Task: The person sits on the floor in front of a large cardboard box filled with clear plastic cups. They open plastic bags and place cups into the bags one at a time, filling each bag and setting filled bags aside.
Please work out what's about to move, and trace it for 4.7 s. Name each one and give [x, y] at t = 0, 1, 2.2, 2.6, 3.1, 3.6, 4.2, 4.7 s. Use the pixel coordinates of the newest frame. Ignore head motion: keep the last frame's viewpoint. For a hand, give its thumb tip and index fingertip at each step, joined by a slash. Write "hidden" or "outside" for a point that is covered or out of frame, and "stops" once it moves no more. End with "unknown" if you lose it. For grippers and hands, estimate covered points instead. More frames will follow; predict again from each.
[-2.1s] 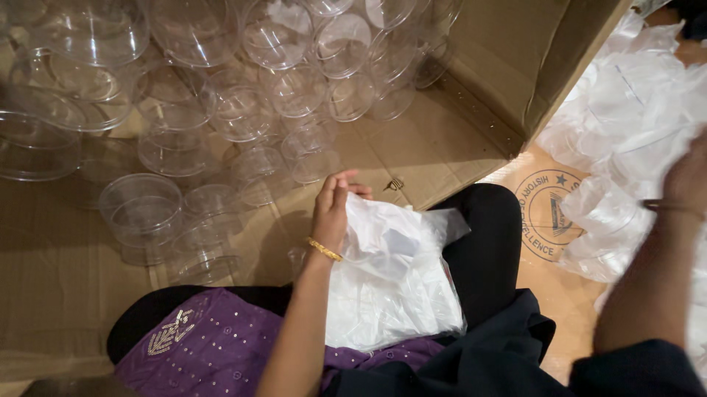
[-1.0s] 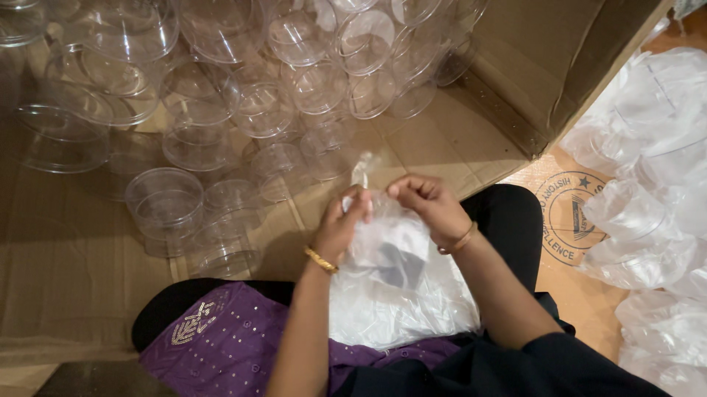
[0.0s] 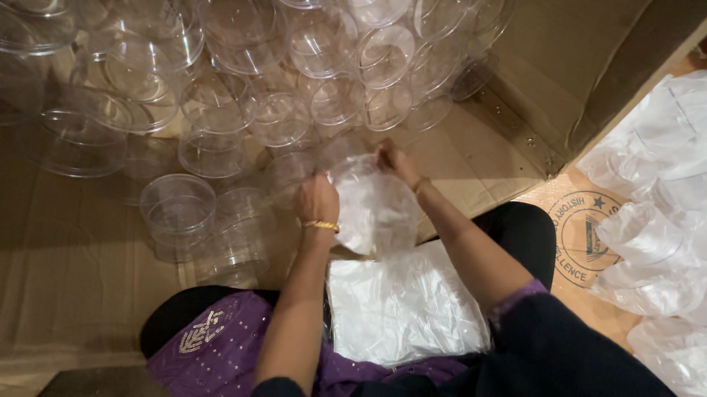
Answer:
thin translucent plastic bag: [373, 205] [380, 216] [643, 152] hidden hidden hidden hidden hidden
clear plastic cup: [347, 162] [378, 224] hidden hidden hidden hidden hidden hidden
clear plastic cup: [178, 210] [178, 210] [178, 210] [191, 202] [250, 176] [305, 159] stops
bunch of thin plastic bags: hidden hidden [177, 342] [198, 306] [212, 307] [250, 284] [269, 306] [281, 306]
clear plastic cup: hidden hidden hidden hidden hidden [360, 208] [354, 180] [354, 180]
left hand: [328, 177]/[323, 176] [341, 224]/[344, 213] [159, 254]/[152, 253] [197, 235]/[185, 223] [266, 221]/[252, 207] [305, 198]/[286, 194] [304, 199]/[311, 195] [332, 209]/[338, 211]
right hand: [368, 155]/[367, 150] [405, 211]/[399, 195] [621, 133]/[677, 114] [278, 263]/[250, 214] [329, 227]/[304, 186] [385, 225]/[371, 182] [343, 236]/[342, 211] [367, 209]/[361, 206]

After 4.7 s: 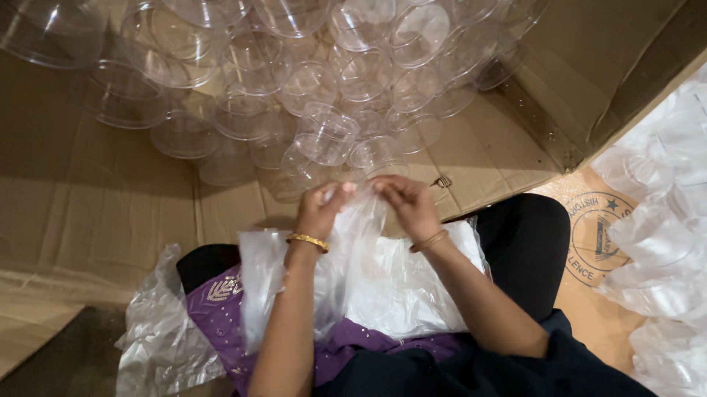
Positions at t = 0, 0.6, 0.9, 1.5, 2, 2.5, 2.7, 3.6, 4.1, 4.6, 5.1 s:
bunch of thin plastic bags: [293, 276] [273, 272] [296, 250] [301, 273] [259, 361] [201, 355] [283, 319] [294, 324] [315, 304] [318, 295] [324, 286]
thin translucent plastic bag: [359, 226] [393, 241] [401, 195] [420, 200] [595, 217] [635, 165] hidden hidden hidden hidden hidden
clear plastic cup: [373, 159] [373, 159] [373, 159] [413, 203] [600, 216] hidden hidden hidden hidden hidden hidden
thin translucent plastic bag: hidden hidden hidden hidden hidden hidden hidden [375, 216] [379, 242] [383, 262] [383, 263]
left hand: [350, 187]/[354, 190] [360, 195]/[348, 199] [353, 172]/[352, 158] [369, 207]/[368, 203] [263, 286]/[261, 280] [182, 316]/[177, 312] [280, 263]/[282, 257] [314, 238]/[320, 252] [363, 205]/[367, 203] [349, 212]/[357, 201] [353, 205]/[359, 206]
right hand: [384, 189]/[377, 187] [461, 181]/[450, 183] [410, 167]/[411, 150] [423, 194]/[414, 196] [616, 176]/[602, 184] [616, 124]/[613, 121] [433, 198]/[420, 173] [407, 188]/[408, 186] [386, 277]/[373, 255] [382, 208]/[381, 207] [378, 201]/[371, 197]

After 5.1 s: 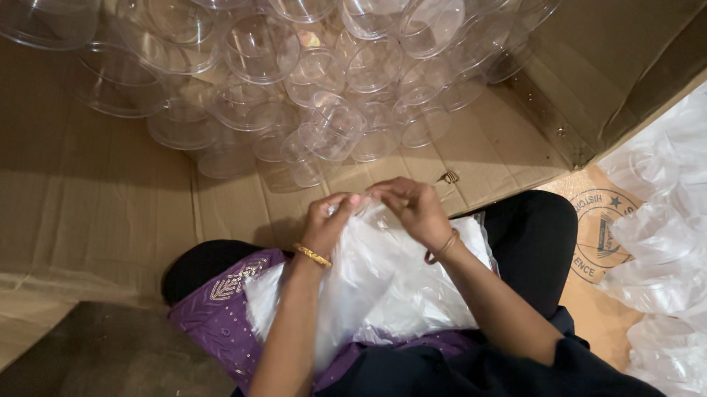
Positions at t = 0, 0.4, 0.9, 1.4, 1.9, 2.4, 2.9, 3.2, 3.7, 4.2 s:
clear plastic cup: [331, 130] [331, 130] [331, 130] [389, 189] [399, 198] [417, 202] [643, 221] hidden hidden hidden
bunch of thin plastic bags: [326, 281] [314, 288] [289, 222] [319, 263] [337, 252] [339, 263] [383, 254] [397, 252] [395, 256] [399, 250]
thin translucent plastic bag: [387, 259] [395, 272] [365, 180] [400, 214] [403, 219] [415, 209] [638, 220] [678, 189] hidden hidden
left hand: [356, 200]/[362, 200] [317, 190]/[317, 204] [309, 131]/[299, 130] [356, 179]/[357, 174] [375, 196]/[371, 194] [377, 178]/[381, 178] [396, 163]/[388, 162] [398, 159]/[392, 161] [383, 157]/[377, 163] [394, 180]/[396, 179]
right hand: [383, 196]/[375, 192] [433, 194]/[414, 205] [388, 136]/[387, 136] [420, 183]/[416, 175] [426, 190]/[419, 180] [444, 176]/[424, 177] [673, 213]/[665, 196] [630, 189]/[658, 166] [425, 199]/[427, 184] [430, 186]/[425, 181]

